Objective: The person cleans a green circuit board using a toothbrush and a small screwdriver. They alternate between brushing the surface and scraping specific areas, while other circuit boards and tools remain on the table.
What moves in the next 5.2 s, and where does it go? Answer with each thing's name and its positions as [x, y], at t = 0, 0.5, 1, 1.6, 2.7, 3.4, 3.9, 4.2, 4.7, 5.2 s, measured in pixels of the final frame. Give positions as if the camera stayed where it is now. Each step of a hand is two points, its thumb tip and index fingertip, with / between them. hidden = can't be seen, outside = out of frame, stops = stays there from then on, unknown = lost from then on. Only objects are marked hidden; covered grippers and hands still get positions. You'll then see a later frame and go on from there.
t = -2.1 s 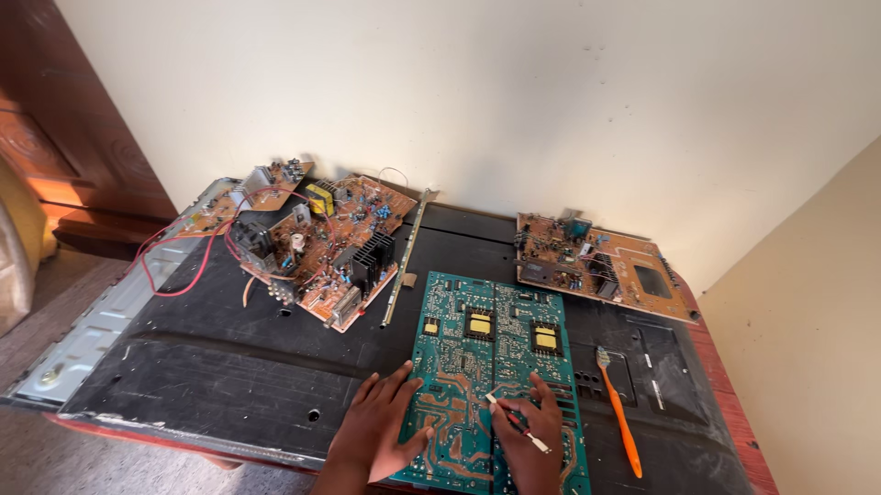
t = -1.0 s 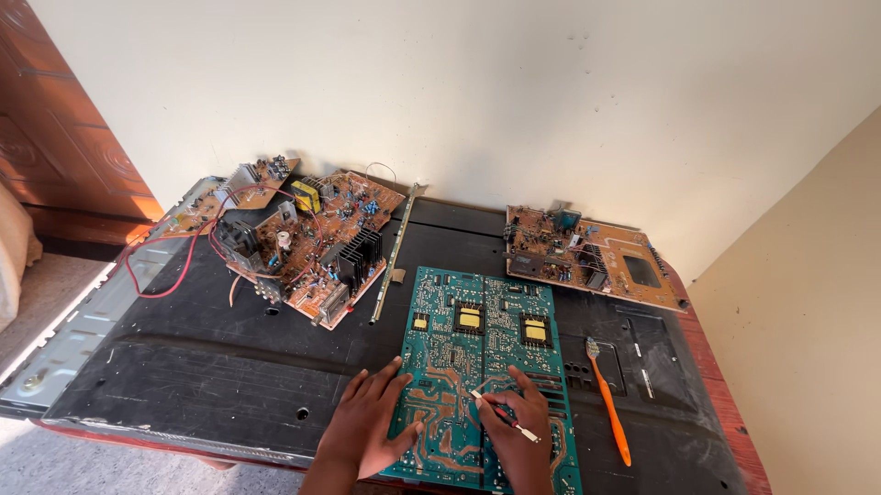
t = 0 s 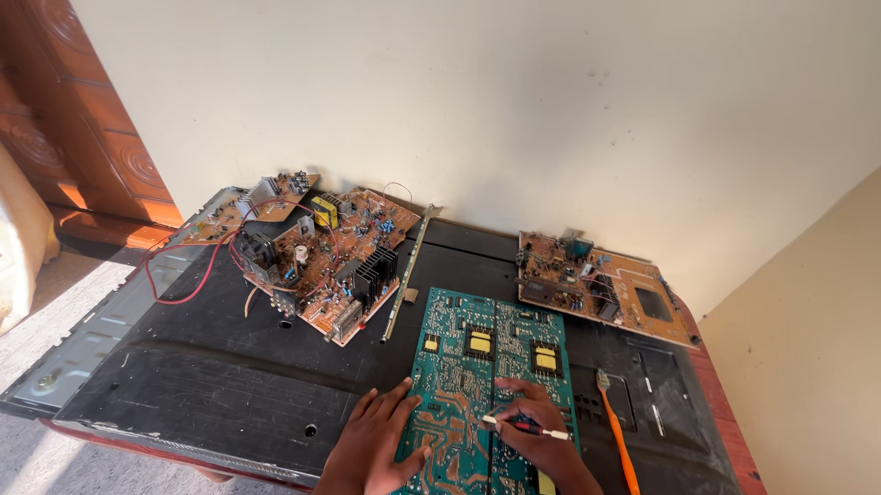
small red and black screwdriver: [527, 428] [525, 416] [530, 420] [528, 421] [523, 417] [525, 417] [525, 415] [526, 410] [551, 446] [510, 466]
right hand: [497, 426]/[502, 422] [497, 421]/[498, 417] [498, 420]/[503, 419] [501, 423]/[502, 418] [496, 421]/[497, 415] [498, 416]/[500, 413] [498, 412]/[502, 411] [501, 413]/[509, 413] [531, 430]/[540, 427] [503, 448]/[508, 436]

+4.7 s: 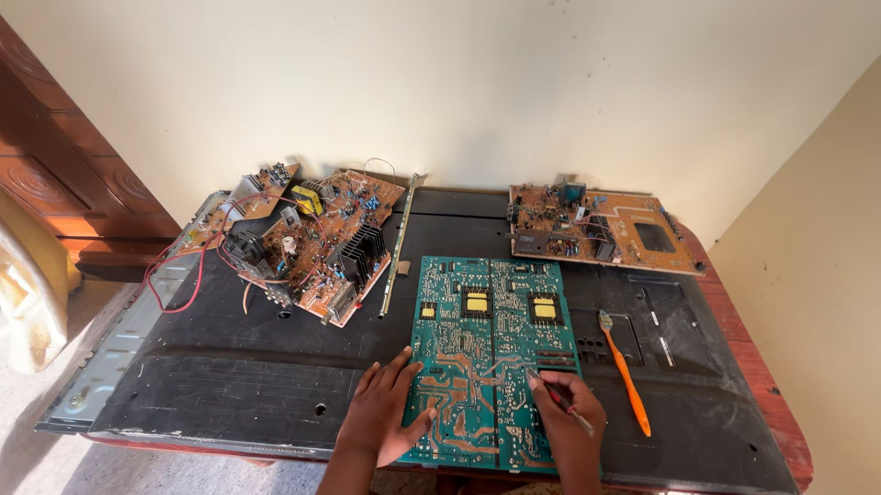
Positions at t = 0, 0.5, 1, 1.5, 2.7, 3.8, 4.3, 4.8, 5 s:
small red and black screwdriver: [560, 400] [519, 423] [532, 411] [535, 409] [544, 416] [667, 427] [654, 437] [684, 401] [686, 409]
left hand: [432, 411]/[417, 362] [433, 413]/[421, 361] [433, 413]/[421, 361] [429, 409]/[419, 362] [428, 409]/[413, 353] [431, 391]/[417, 353] [426, 390]/[417, 357] [430, 397]/[420, 357] [434, 401]/[423, 358]
right hand: [538, 387]/[548, 383] [509, 408]/[514, 397] [518, 400]/[521, 396] [525, 399]/[524, 402] [530, 397]/[543, 386] [662, 420]/[681, 406] [644, 429]/[662, 426] [679, 404]/[697, 404] [671, 404]/[686, 397]

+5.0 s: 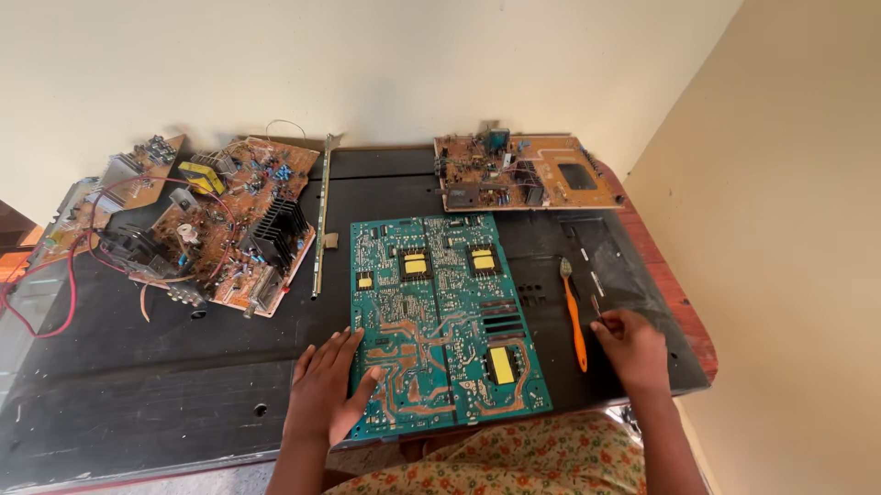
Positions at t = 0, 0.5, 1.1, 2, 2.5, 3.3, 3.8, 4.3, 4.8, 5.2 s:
orange toothbrush: [574, 313] [565, 311] [500, 349] [490, 348] [479, 337] [383, 380] [400, 310] [400, 323] [399, 396] [395, 413]
left hand: [376, 371]/[359, 330] [373, 367]/[352, 329] [363, 361]/[359, 331] [379, 375]/[359, 329] [380, 374]/[359, 329] [377, 374]/[350, 322] [379, 370]/[350, 321] [361, 369]/[349, 320] [351, 368]/[348, 317] [350, 367]/[352, 325]
right hand: [595, 329]/[607, 320] [571, 310]/[584, 302] [534, 370]/[530, 344] [522, 361]/[517, 331] [516, 351]/[505, 319] [406, 376]/[385, 357] [428, 314]/[412, 296] [433, 322]/[418, 309] [440, 391]/[408, 371] [427, 415]/[405, 387]

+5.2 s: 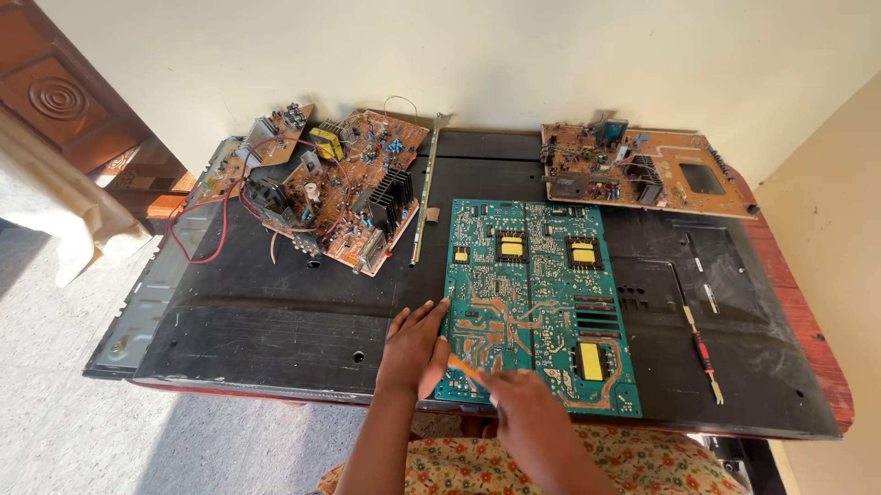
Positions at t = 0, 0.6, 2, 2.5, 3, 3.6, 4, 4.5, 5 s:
orange toothbrush: [493, 386] [522, 346] [549, 383] [589, 334] [576, 339] [547, 339] [558, 319] [566, 369] [633, 431]
right hand: [508, 399]/[489, 367] [522, 389]/[514, 343] [570, 382]/[558, 366] [587, 354]/[591, 320] [583, 365]/[588, 331] [551, 365]/[557, 329] [560, 344]/[564, 321] [571, 396]/[573, 366] [639, 458]/[641, 427]

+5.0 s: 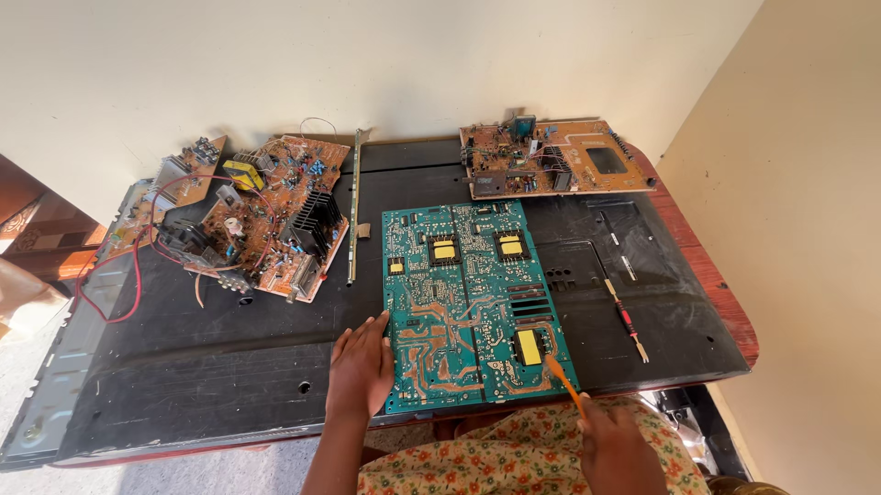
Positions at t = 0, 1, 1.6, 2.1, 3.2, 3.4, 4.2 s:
orange toothbrush: [580, 404] [565, 387] [505, 412] [426, 427] [453, 322] [451, 307] [494, 323]
right hand: [587, 428]/[586, 399] [567, 410]/[574, 381] [513, 443]/[512, 402] [438, 459]/[430, 420] [451, 339]/[434, 316] [450, 326]/[436, 295] [498, 337]/[490, 311]

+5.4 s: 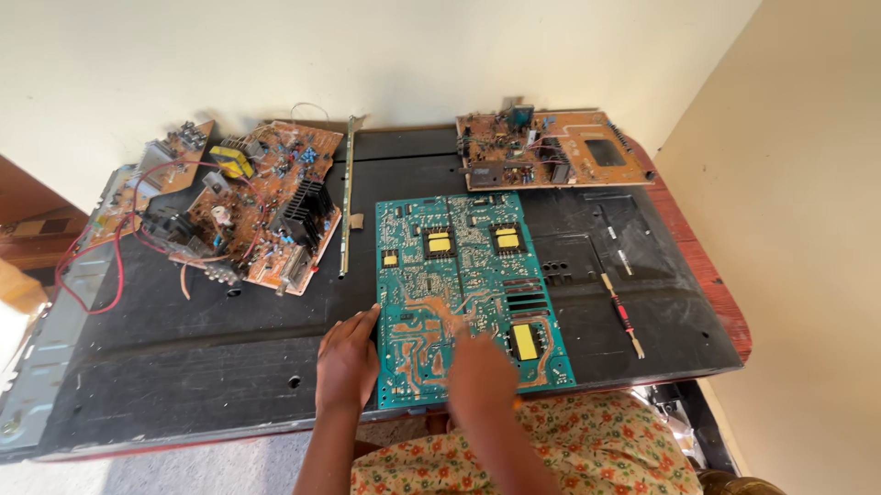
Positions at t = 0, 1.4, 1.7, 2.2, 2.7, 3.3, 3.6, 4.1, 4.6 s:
orange toothbrush: [471, 348] [600, 309] [584, 297] stops
small red and black screwdriver: [622, 315] [622, 315] [622, 315] [642, 330] [647, 330] [586, 333] [526, 322] [502, 341] [499, 354]
right hand: [470, 353]/[477, 339] [599, 331]/[604, 297] [581, 310]/[588, 283] [631, 315]/[650, 315] [630, 331]/[648, 326] [586, 310]/[586, 312] [529, 317]/[521, 309] [489, 333]/[499, 340] [498, 328]/[477, 321]

